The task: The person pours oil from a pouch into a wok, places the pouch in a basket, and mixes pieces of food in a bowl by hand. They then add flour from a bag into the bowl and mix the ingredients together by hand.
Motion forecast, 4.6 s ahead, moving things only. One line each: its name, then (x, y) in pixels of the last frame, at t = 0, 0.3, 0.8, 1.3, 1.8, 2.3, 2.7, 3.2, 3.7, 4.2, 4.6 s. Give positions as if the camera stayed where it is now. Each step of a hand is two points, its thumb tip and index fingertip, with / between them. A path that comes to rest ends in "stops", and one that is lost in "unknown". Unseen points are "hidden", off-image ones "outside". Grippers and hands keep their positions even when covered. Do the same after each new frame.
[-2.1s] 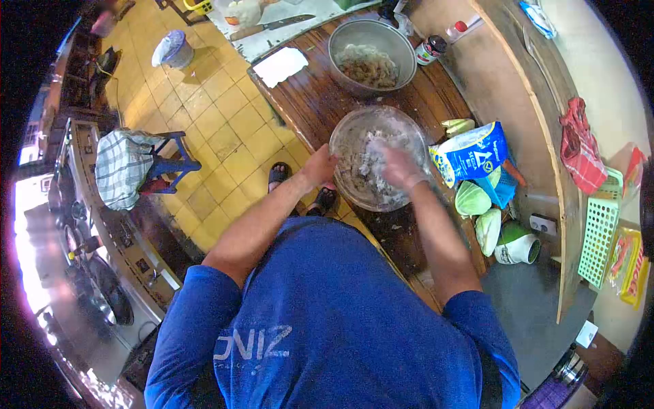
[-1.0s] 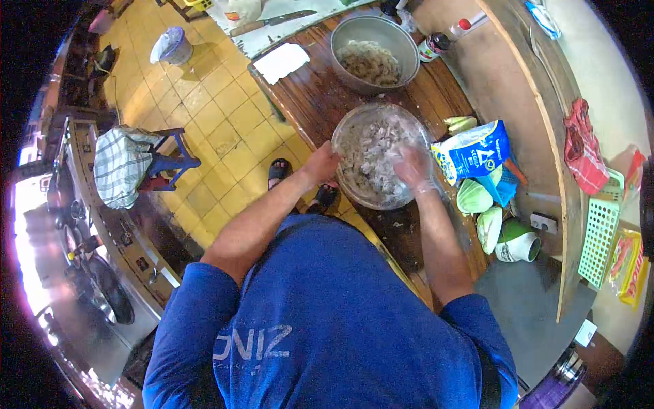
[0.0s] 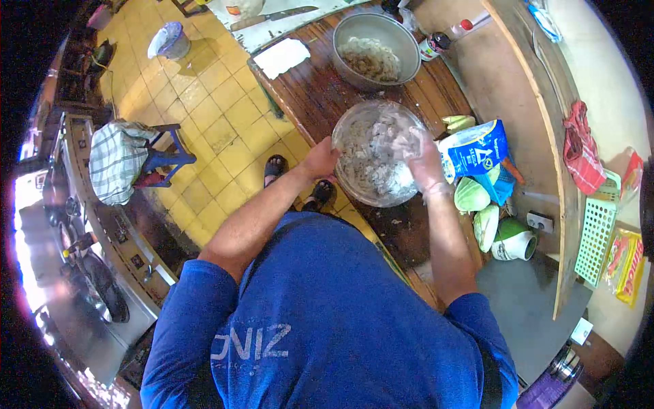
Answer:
right hand: (400, 149)/(401, 135) (376, 149)/(379, 130) (404, 140)/(402, 124) (380, 149)/(384, 142) (384, 153)/(382, 143) (438, 85)/(444, 86) (384, 135)/(386, 121) (382, 146)/(389, 133) (364, 145)/(366, 121) (395, 152)/(393, 132) (376, 151)/(378, 128)

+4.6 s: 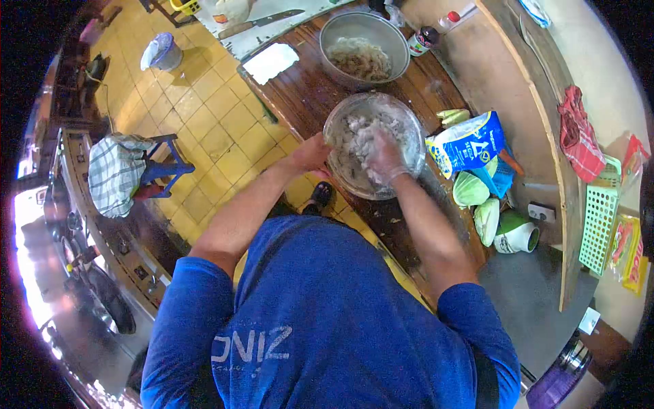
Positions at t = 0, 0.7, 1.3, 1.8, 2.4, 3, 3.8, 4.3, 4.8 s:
right hand: (370, 150)/(370, 127) (387, 149)/(386, 131) (391, 145)/(385, 125) (401, 133)/(397, 116) (389, 139)/(384, 134) (364, 145)/(367, 117) (355, 166)/(358, 150) (383, 132)/(386, 122) (373, 157)/(379, 123)

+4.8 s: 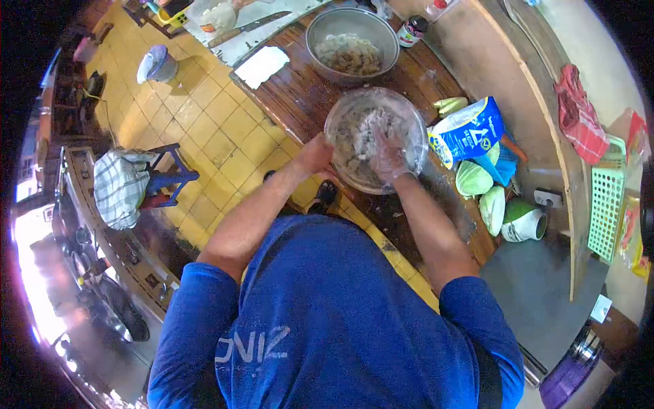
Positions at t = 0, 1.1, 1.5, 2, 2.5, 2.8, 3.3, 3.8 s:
heap of flour-coated food pieces: (374, 137) (371, 140) (372, 140) (370, 132) (374, 149) (366, 148) (370, 150) (362, 141)
left hand: (339, 142)/(341, 135) (334, 144)/(333, 140) (335, 143)/(334, 134) (336, 143)/(334, 138) (339, 147)/(337, 144) (334, 144)/(333, 139) (331, 140)/(328, 137) (324, 138)/(326, 136)
right hand: (371, 152)/(374, 118) (386, 138)/(383, 121) (400, 131)/(398, 118) (370, 144)/(373, 124) (371, 127)/(377, 113) (351, 161)/(351, 132) (384, 140)/(398, 119) (342, 161)/(361, 132)

